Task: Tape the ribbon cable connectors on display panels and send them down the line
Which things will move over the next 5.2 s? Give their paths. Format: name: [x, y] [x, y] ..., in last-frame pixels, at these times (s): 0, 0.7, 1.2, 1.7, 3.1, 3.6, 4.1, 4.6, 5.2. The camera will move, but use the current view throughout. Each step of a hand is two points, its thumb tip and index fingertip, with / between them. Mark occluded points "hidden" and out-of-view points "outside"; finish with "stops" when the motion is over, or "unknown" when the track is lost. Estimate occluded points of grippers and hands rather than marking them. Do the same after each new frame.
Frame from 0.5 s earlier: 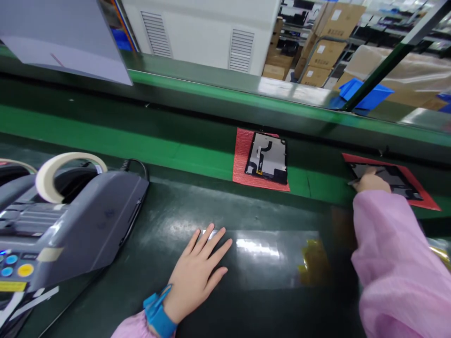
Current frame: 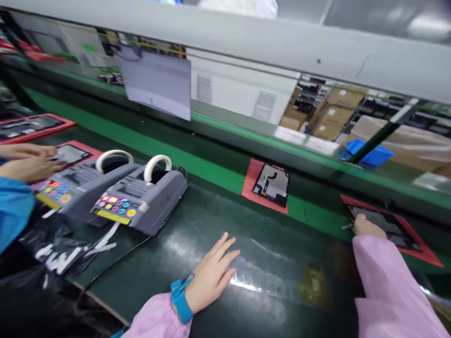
display panel with ribbon cable: [384, 227] [372, 223] [345, 202] [266, 224] [241, 250] [262, 260] [258, 260] [260, 258] [260, 256]
pink bubble wrap sleeve: [389, 230] [389, 230] [389, 230] [389, 230] [266, 265] [258, 257] stops
black tweezers: [348, 226] [341, 224] [378, 213] [293, 253] [300, 232] [365, 293] [345, 309] [347, 314] [347, 313]
left hand: [232, 268]/[241, 254] [244, 336]/[259, 318] [275, 306]/[292, 290] [269, 220]/[270, 215] [218, 213]/[224, 207] [254, 231]/[252, 226] [249, 231]/[247, 222] [246, 235]/[241, 209] [248, 310]/[254, 268]
right hand: [357, 220]/[353, 219] [345, 227]/[345, 225] [363, 209]/[376, 211] [283, 232]/[292, 235] [285, 227]/[299, 225] [344, 271]/[329, 265] [325, 290]/[334, 302] [325, 291]/[332, 307] [326, 292]/[333, 306]

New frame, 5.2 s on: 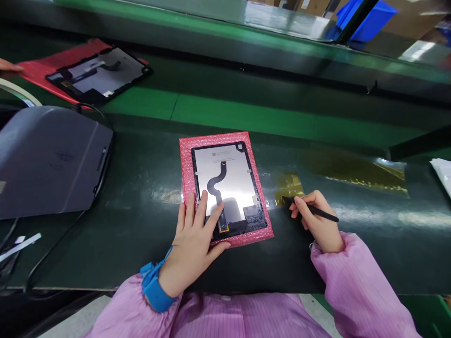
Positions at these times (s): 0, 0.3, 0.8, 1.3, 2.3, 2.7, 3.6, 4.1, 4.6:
black tweezers: [312, 208] [312, 210] [307, 227] [268, 245] [261, 243] [261, 243] [260, 244] [264, 241] [270, 243]
small yellow tape piece: [279, 199] [279, 198] [268, 211] [225, 231] [224, 231] [224, 231] [224, 231] [227, 230] [224, 233]
right hand: [295, 199]/[300, 207] [293, 199]/[301, 208] [292, 217]/[301, 226] [250, 235]/[260, 248] [242, 235]/[250, 248] [242, 235]/[250, 247] [242, 236]/[249, 247] [249, 232]/[258, 242] [261, 235]/[267, 246]

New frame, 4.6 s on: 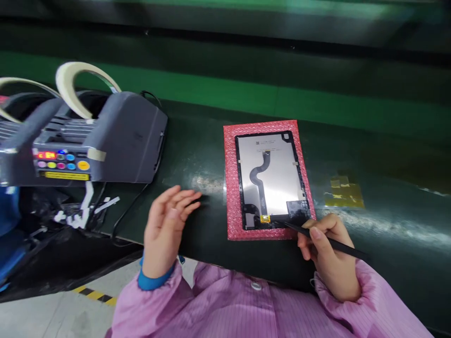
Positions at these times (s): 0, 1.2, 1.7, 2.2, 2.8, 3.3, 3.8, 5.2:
black tweezers: [323, 238] [340, 242] [333, 207] [274, 172] [271, 171] [270, 164] [277, 164] [274, 170]
white tape strip: [88, 195] [172, 200] [279, 219] [253, 175] [251, 175] [250, 171] [251, 176] [254, 176]
left hand: [177, 210]/[180, 190] [174, 208]/[175, 212] [253, 230]/[263, 218] [239, 211]/[251, 199] [255, 217]/[259, 193] [255, 216]/[260, 194] [253, 215]/[257, 197] [243, 205]/[246, 192]
right hand: [312, 229]/[317, 241] [324, 225]/[316, 222] [286, 207]/[315, 207] [250, 178]/[270, 175] [249, 176]/[266, 173] [247, 173]/[267, 167] [250, 177]/[273, 167] [250, 187]/[270, 170]

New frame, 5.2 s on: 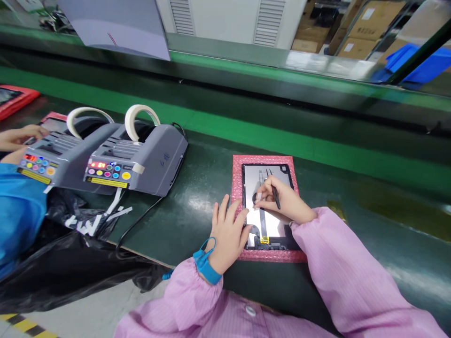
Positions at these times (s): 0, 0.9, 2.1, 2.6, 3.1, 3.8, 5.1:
display panel with ribbon cable: [272, 206] [272, 206] [272, 206] [272, 205] [269, 205] [294, 118] [290, 116]
pink bubble wrap sleeve: [268, 207] [268, 207] [268, 207] [270, 207] [268, 207] [287, 120] [281, 116]
black tweezers: [275, 193] [274, 194] [275, 174] [300, 177] [294, 172] [346, 94] [363, 236]
small yellow tape piece: [264, 240] [264, 240] [264, 240] [264, 240] [264, 240] [273, 154] [282, 127]
left hand: [246, 224]/[248, 213] [248, 224]/[252, 208] [252, 227]/[257, 211] [252, 231]/[252, 208] [252, 231]/[250, 209] [255, 233]/[250, 211] [295, 263]/[302, 241]
right hand: [254, 207]/[271, 194] [254, 204]/[270, 194] [252, 185]/[269, 177] [287, 174]/[302, 174] [279, 174]/[299, 169] [323, 94]/[349, 88] [338, 223]/[343, 232]

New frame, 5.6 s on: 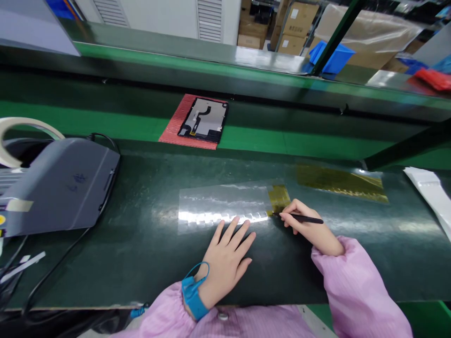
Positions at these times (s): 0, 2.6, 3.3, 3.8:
black tweezers: [301, 218] hidden [298, 208] [243, 205]
white tape strip: hidden [31, 250] [225, 164] [211, 167]
left hand: [250, 257]/[256, 235] [7, 251]/[24, 267] [212, 197]/[219, 174] [198, 186]/[209, 177]

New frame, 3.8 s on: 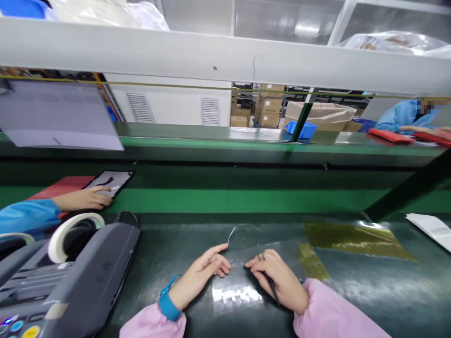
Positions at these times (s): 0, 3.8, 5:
black tweezers: [269, 278] [420, 219] [275, 240]
small yellow tape piece: hidden [371, 170] [269, 224]
white tape strip: [231, 235] [156, 211] [162, 215]
left hand: [223, 259]/[229, 246] [173, 237]/[157, 219] [170, 237]/[164, 220]
right hand: [257, 271]/[253, 273] [377, 213]/[385, 213] [278, 245]/[271, 249]

